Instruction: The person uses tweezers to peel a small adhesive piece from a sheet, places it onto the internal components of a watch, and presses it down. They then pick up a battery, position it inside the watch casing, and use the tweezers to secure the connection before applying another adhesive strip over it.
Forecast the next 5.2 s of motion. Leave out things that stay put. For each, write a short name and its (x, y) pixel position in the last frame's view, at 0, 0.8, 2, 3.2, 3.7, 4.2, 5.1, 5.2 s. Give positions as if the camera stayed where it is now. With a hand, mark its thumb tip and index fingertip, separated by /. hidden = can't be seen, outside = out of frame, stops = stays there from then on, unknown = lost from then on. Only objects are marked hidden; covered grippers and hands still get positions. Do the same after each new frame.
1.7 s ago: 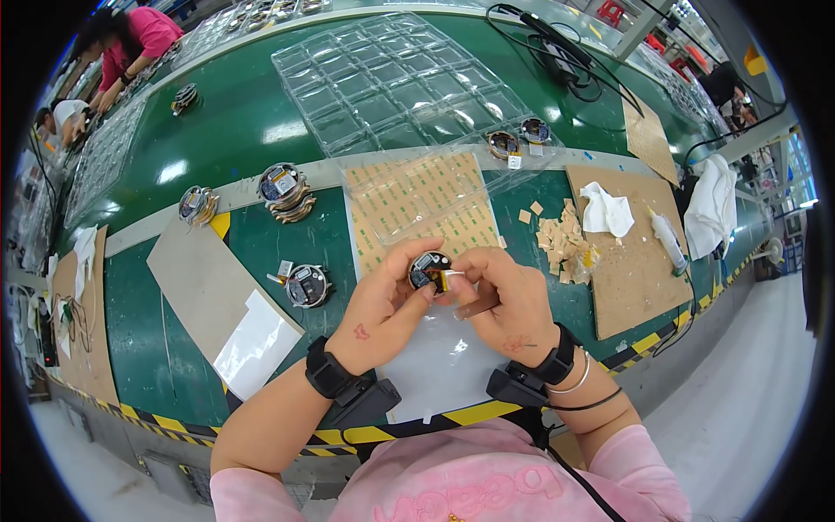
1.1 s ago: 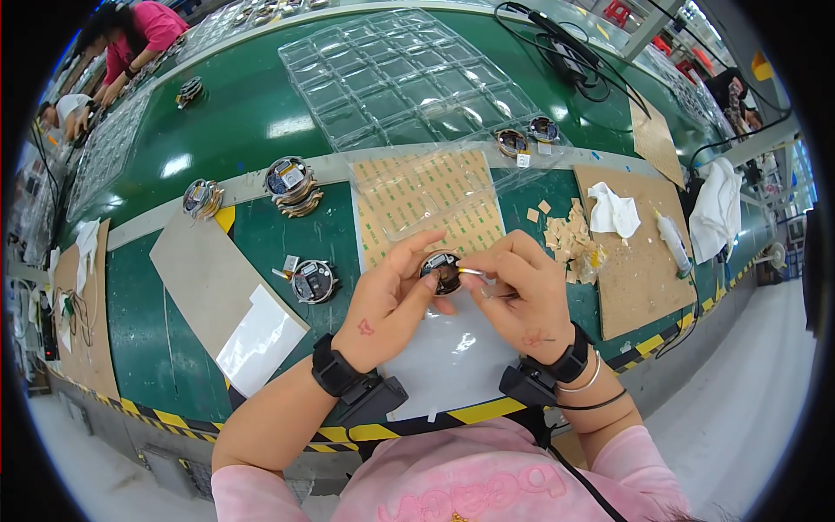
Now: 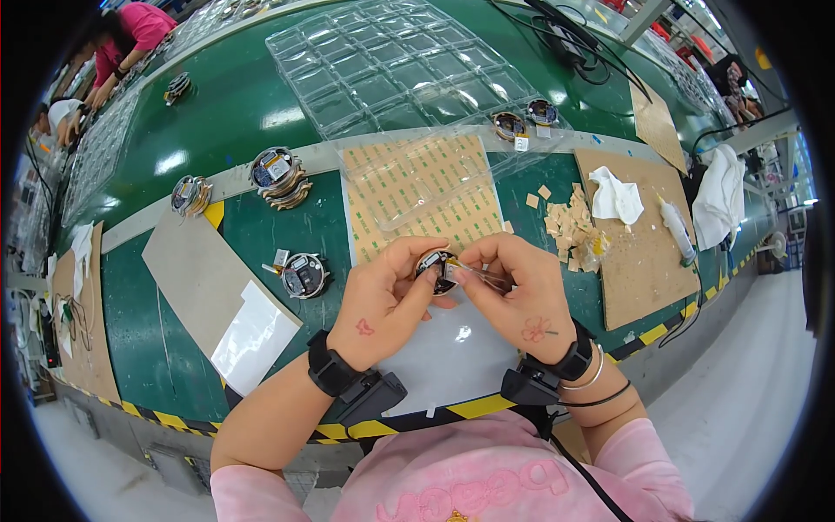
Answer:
open gold watch case with battery: (437, 271) (437, 273) (434, 259) (432, 259) (421, 265) (430, 269) (220, 175) (223, 177)
metal tweezers: (483, 274) (481, 272) (477, 257) (475, 248) (538, 238) (529, 239) stops
left hand: (428, 275)/(441, 243) (430, 276)/(442, 244) (427, 270)/(437, 227) (429, 267)/(440, 231) (428, 268)/(431, 255) (433, 271)/(436, 257) (250, 182)/(231, 148) (251, 180)/(232, 150)
right hand: (463, 274)/(470, 260) (460, 274)/(466, 260) (459, 259)/(453, 245) (447, 277)/(443, 254) (534, 214)/(490, 226) (534, 206)/(499, 236) (525, 214)/(490, 238) (527, 214)/(491, 239)

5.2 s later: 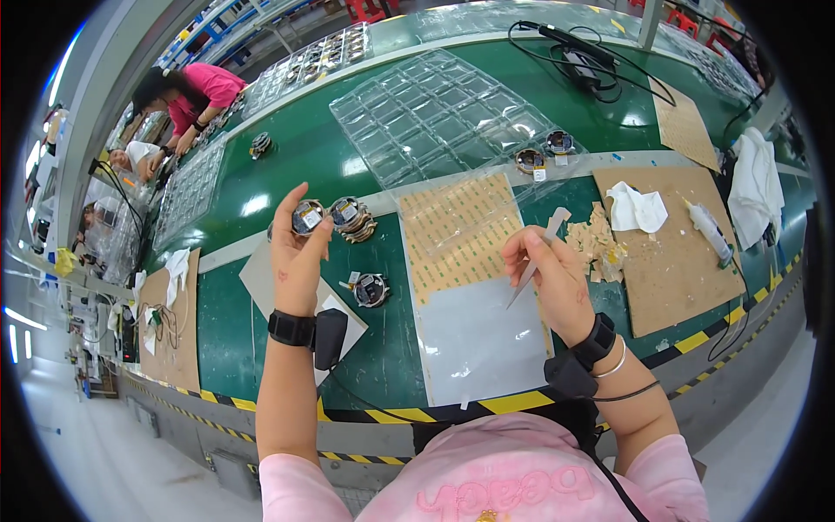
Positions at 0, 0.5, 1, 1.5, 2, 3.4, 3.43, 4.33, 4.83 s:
open gold watch case with battery: (308, 218) (340, 214) stops
metal tweezers: (538, 258) (526, 259) (489, 313) (484, 314) (479, 316) (495, 304) (495, 303) (506, 289) (507, 292)
open gold watch case with battery: (530, 161) (530, 161) (530, 161) (527, 161) (477, 141) (436, 291) (436, 291) (436, 294) (437, 299)
left hand: (329, 220)/(313, 199) (351, 222)/(334, 195) (486, 176)/(493, 160) (517, 161)/(521, 151) (479, 138)/(480, 126) (452, 310)/(443, 269) (452, 310)/(442, 270) (453, 316)/(441, 269) (451, 322)/(443, 274)
right hand: (531, 233)/(508, 256) (522, 235)/(500, 260) (468, 310)/(472, 309) (449, 328)/(465, 320) (457, 313)/(467, 314) (479, 307)/(470, 287) (480, 306)/(469, 286) (482, 298)/(468, 282) (480, 298)/(466, 289)

